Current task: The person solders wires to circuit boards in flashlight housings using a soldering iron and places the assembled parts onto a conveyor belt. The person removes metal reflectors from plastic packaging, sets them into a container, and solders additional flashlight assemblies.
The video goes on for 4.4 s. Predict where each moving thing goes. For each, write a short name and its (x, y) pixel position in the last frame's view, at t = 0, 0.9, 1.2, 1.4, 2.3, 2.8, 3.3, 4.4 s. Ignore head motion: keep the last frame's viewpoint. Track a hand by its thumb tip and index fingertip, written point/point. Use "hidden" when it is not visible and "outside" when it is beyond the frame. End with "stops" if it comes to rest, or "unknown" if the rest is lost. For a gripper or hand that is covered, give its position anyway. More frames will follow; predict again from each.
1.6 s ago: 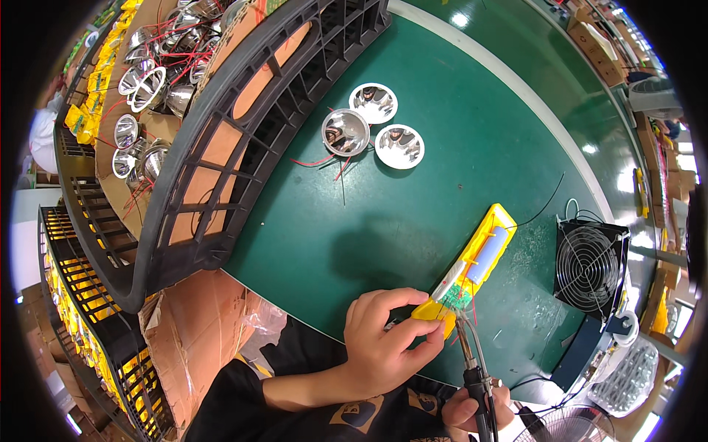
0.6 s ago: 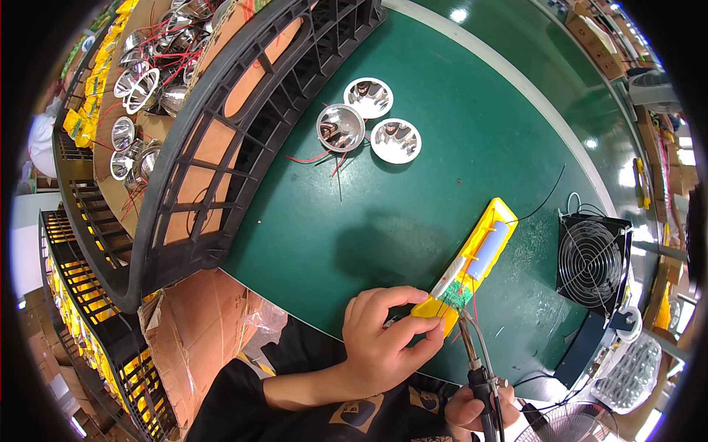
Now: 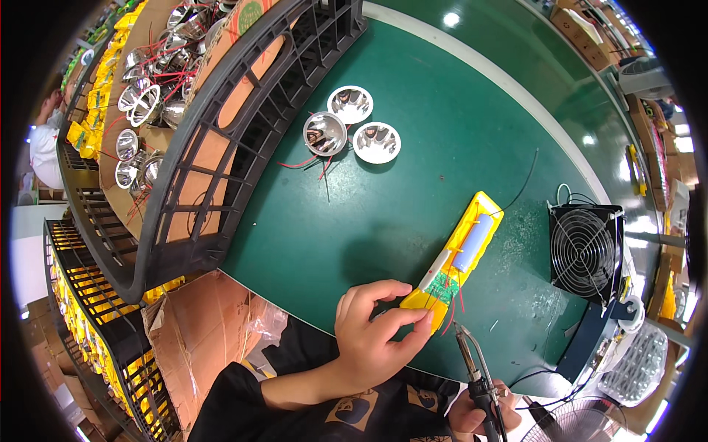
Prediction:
soldering iron: (480, 389) (552, 389) (551, 383) (554, 390) hidden hidden hidden hidden
yellow flashlight housing: (457, 261) (449, 190) (451, 186) (446, 186) (464, 18) (458, 5) stops
yellow flashlight housing: hidden (660, 180) (660, 180) (660, 180) (660, 180) (660, 180) (646, 180) (495, 236)
metal reflector cup with wires: hidden (407, 267) (417, 252) (417, 257) (440, 70) (439, 15) stops
left hand: (421, 316)/(418, 315) (458, 231)/(458, 193) (460, 263)/(454, 202) (462, 271)/(458, 204) (490, 47)/(472, 11) (603, 152)/(598, 134) (625, 200)/(627, 185) (404, 265)/(418, 260)
right hand: (471, 415)/(491, 405) (548, 385)/(559, 397) (552, 385)/(557, 400) (548, 396)/(555, 412) (571, 375)/(572, 373) (556, 395)/(557, 408) (641, 185)/(637, 189) (554, 409)/(561, 404)

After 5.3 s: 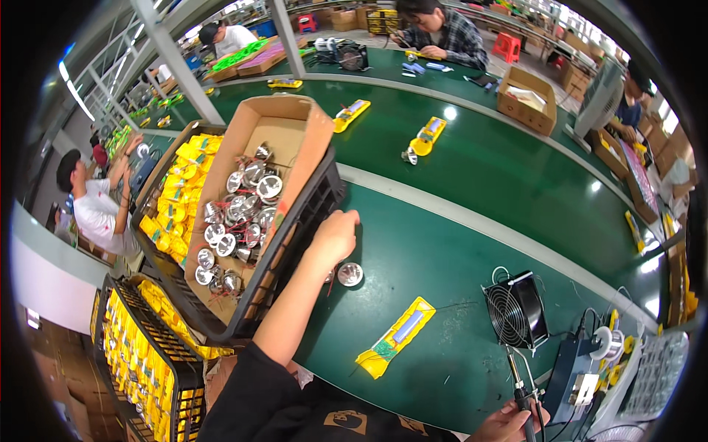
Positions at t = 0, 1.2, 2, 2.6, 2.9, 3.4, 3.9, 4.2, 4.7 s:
soldering iron: (522, 398) hidden (506, 404) (505, 400) (504, 400) (504, 399) (506, 400) (504, 391) (494, 396)
small white component: hidden (415, 278) (433, 303) (425, 305) (427, 308) (431, 310) stops
left hand: (356, 237)/(355, 223) (407, 275)/(414, 268) (421, 298)/(420, 294) (412, 300)/(413, 297) (414, 302)/(415, 299) (419, 307)/(412, 296) (423, 307)/(420, 291) (341, 316)/(338, 312) (331, 294)/(329, 289)
right hand: (523, 409)/(537, 405) (515, 390)/(533, 388) (508, 414)/(512, 412) (509, 414)/(511, 410) (508, 415)/(510, 410) (508, 414)/(509, 410) (513, 415)/(513, 408) (502, 397)/(517, 398) (505, 406)/(502, 401)

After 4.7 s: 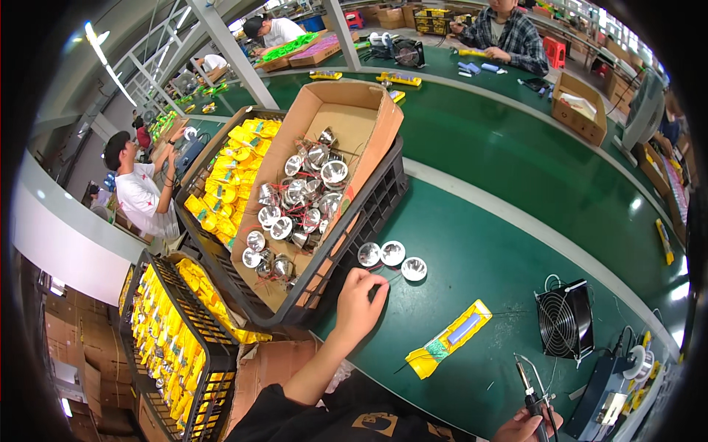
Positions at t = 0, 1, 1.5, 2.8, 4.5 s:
soldering iron: (533, 402) (518, 406) (519, 403) (512, 412) (474, 398)
metal reflector cup with wires: (414, 269) (385, 357) hidden (378, 367) hidden
left hand: (383, 286)/(382, 281) (405, 353)/(404, 351) (420, 361)/(418, 357) (403, 371)/(402, 365) (424, 361)/(418, 359)
right hand: (543, 413)/(540, 408) (525, 411)/(527, 408) (529, 407)/(529, 404) (522, 419)/(521, 415) (470, 405)/(489, 408)

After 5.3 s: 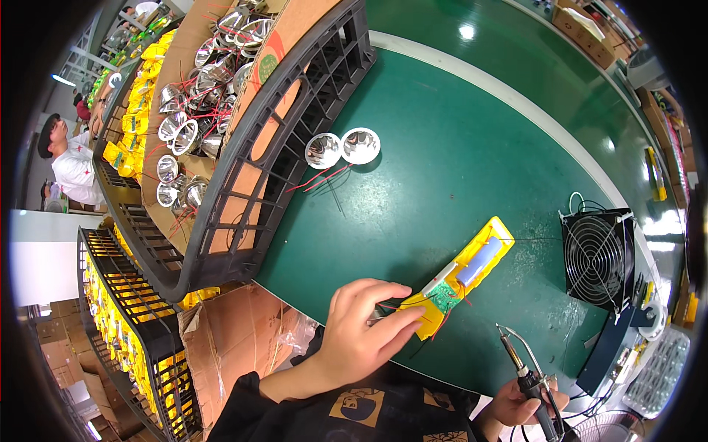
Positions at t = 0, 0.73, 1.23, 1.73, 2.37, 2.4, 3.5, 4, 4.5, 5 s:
soldering iron: (530, 383) (508, 375) (495, 361) (493, 361) (506, 371) (506, 371) hidden hidden (495, 251) (463, 235)
yellow flashlight housing: (460, 276) (460, 277) (459, 274) (458, 272) (458, 274) (459, 274) (519, 39) (490, 16) stops
metal reflector cup with wires: (375, 317) (378, 316) (379, 313) (381, 310) (381, 312) (382, 312) hidden (471, 24) stops
right hand: (538, 399)/(538, 395) (511, 393)/(525, 380) (504, 378)/(515, 371) (497, 378)/(511, 372) (511, 389)/(521, 381) (512, 390)/(522, 381) (580, 384)/(591, 375) (621, 291)/(612, 269) (548, 219)/(526, 231) (535, 206)/(513, 216)

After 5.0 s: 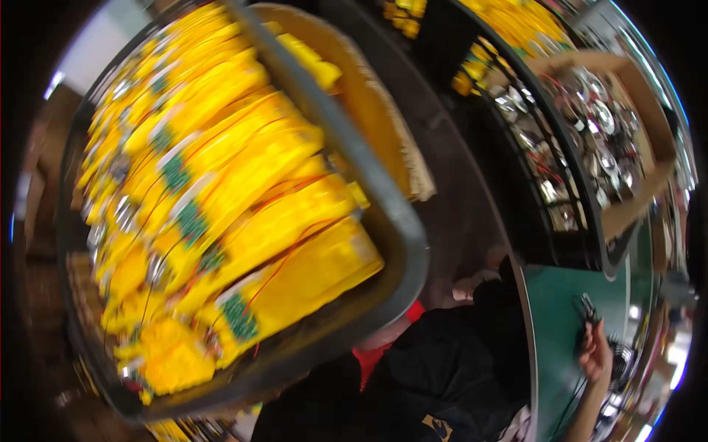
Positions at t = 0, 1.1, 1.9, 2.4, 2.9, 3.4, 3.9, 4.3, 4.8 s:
plastic bag of reflectors: hidden (372, 287) (361, 327) outside outside (496, 429) outside (591, 441) (591, 441)
sprue of metal reflectors: hidden hidden hidden (562, 434) outside outside (559, 437) (609, 376) (665, 298)
left hand: (371, 295)/(367, 288) (354, 307)/(350, 292) (332, 342)/(327, 332) (494, 431)/(528, 392) (537, 399)/(557, 364) (487, 396)/(496, 378) (518, 423)/(527, 419) (628, 353)/(632, 334) unknown
right hand: (604, 324)/(595, 323) (437, 356)/(437, 347) (389, 329)/(384, 292) (599, 429)/(612, 416) outside/(608, 427) outside (593, 415)/(593, 410) (632, 353)/(639, 348) (685, 292)/(680, 247)

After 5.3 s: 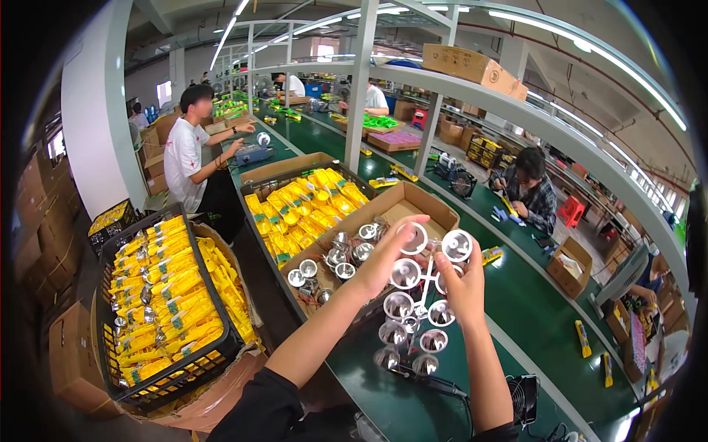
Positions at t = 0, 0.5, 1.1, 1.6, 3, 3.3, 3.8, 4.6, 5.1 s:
sprue of metal reflectors: (421, 298) (427, 237) (386, 278) (417, 281) (418, 263) (404, 272) (378, 276) (392, 242) (426, 290)
left hand: (408, 224)/(426, 224) (421, 218)/(413, 215) (352, 194)/(365, 206) (360, 186)/(375, 204) (414, 304)/(406, 286) (398, 303)/(399, 267) (380, 270)/(377, 271) (384, 294)/(379, 288) (368, 264)/(351, 239)
right hand: (441, 256)/(453, 236) (434, 228)/(448, 219) (402, 256)/(399, 243) (439, 252)/(429, 259) (430, 250)/(435, 253) (441, 233)/(426, 240) (402, 274)/(395, 259) (403, 262)/(392, 257) (427, 315)/(432, 310)

